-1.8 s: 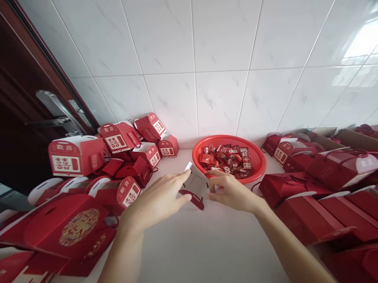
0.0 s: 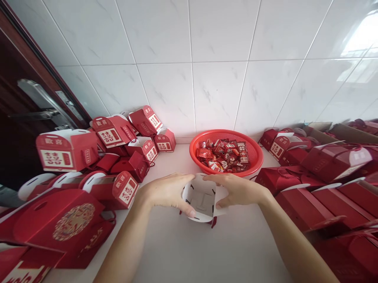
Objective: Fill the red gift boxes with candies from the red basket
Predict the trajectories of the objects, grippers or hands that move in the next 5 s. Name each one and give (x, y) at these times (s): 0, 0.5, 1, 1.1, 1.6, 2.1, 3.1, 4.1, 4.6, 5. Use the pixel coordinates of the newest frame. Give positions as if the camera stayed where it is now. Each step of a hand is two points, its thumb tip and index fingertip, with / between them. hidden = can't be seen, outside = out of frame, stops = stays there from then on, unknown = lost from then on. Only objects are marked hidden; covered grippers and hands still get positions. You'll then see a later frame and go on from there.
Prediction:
left hand: (196, 218)/(199, 188) (191, 221)/(195, 186) (197, 215)/(199, 175) (198, 213)/(198, 174) (197, 192)/(205, 171) (199, 189)/(206, 174) (210, 169)/(208, 165) (217, 154)/(217, 159) unknown
right hand: (218, 208)/(200, 177) (210, 210)/(199, 172) (214, 201)/(205, 177) (216, 194)/(209, 175) (220, 166)/(215, 151) (213, 166)/(205, 154) (223, 143)/(219, 141) (228, 136)/(225, 136) (215, 149)/(216, 144) (218, 146)/(219, 142)

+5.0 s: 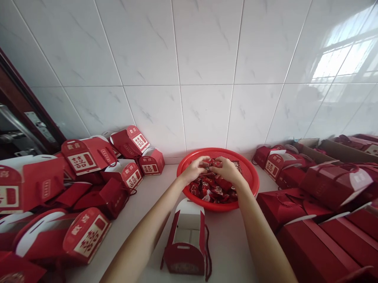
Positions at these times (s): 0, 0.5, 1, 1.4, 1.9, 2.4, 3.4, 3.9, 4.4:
handful of red wrapped candies: (213, 164) (212, 166) (220, 161) (222, 160) (222, 160) (223, 159) (226, 153) stops
left hand: (206, 171)/(212, 158) (205, 169)/(209, 162) (203, 189)/(209, 188) (211, 199)/(212, 189) (216, 194)/(219, 192) (212, 171)/(213, 167) (206, 184)/(212, 185) (210, 176)/(215, 174) (211, 185)/(210, 182)
right hand: (210, 169)/(211, 164) (215, 163)/(218, 166) (221, 157)/(222, 159) (222, 155)/(220, 155) (220, 156)/(220, 156) (219, 150)/(220, 154) (221, 153)/(223, 150) stops

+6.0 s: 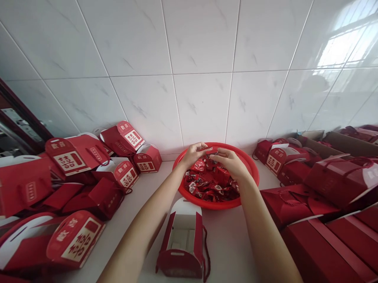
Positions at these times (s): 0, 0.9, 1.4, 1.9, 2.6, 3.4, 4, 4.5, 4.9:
handful of red wrapped candies: (212, 152) (222, 148) stops
left hand: (213, 150)/(207, 151) (204, 180)/(200, 174) (201, 165)/(199, 165) (201, 175)/(200, 172) (205, 175)/(203, 171) (213, 182)/(208, 175) (207, 180)/(207, 182) (211, 192)/(208, 189) (212, 176)/(214, 176)
right hand: (210, 156)/(208, 154) (219, 146)/(219, 147) stops

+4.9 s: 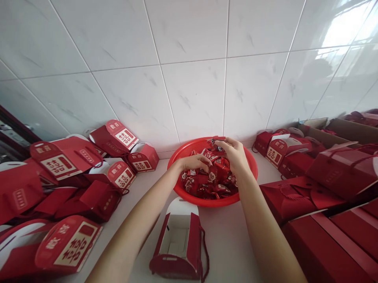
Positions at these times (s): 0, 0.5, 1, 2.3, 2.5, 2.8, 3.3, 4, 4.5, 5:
left hand: (209, 172)/(210, 172) (204, 170)/(210, 170) (203, 170)/(209, 164) (209, 191)/(214, 189) (209, 190)/(214, 189) (207, 184)/(211, 185) (206, 166)/(207, 168) (211, 202)/(217, 194) (209, 199)/(216, 193) (205, 192)/(206, 192)

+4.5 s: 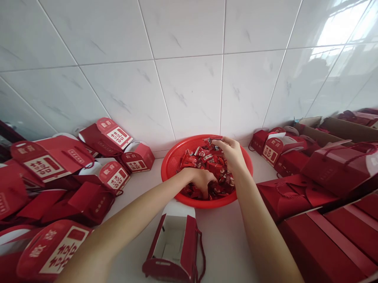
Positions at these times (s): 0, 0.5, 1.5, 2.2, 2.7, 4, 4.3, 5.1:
left hand: (205, 199)/(213, 193) (201, 192)/(203, 192) (205, 195)/(213, 193) (215, 180)/(216, 174) (198, 200)/(204, 201) (195, 141)/(198, 134) (202, 145)/(200, 144) (197, 171)/(204, 167)

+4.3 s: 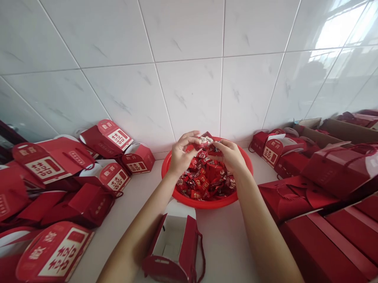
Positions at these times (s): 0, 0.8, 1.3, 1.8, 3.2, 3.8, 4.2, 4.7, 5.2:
left hand: (202, 147)/(200, 146) (197, 172)/(204, 168) (182, 179)/(190, 178) (190, 193)/(185, 192) (197, 201)/(203, 195) (199, 196)/(206, 190) (203, 177)/(207, 172) (206, 171)/(206, 162) (200, 165)/(205, 159)
right hand: (210, 140)/(212, 144) (216, 137)/(216, 140) (214, 137)/(216, 141) (213, 138)/(215, 142) (213, 140)/(214, 143) (212, 140)/(215, 144) (212, 141)/(215, 144) (214, 139)/(215, 142) (220, 137)/(216, 137)

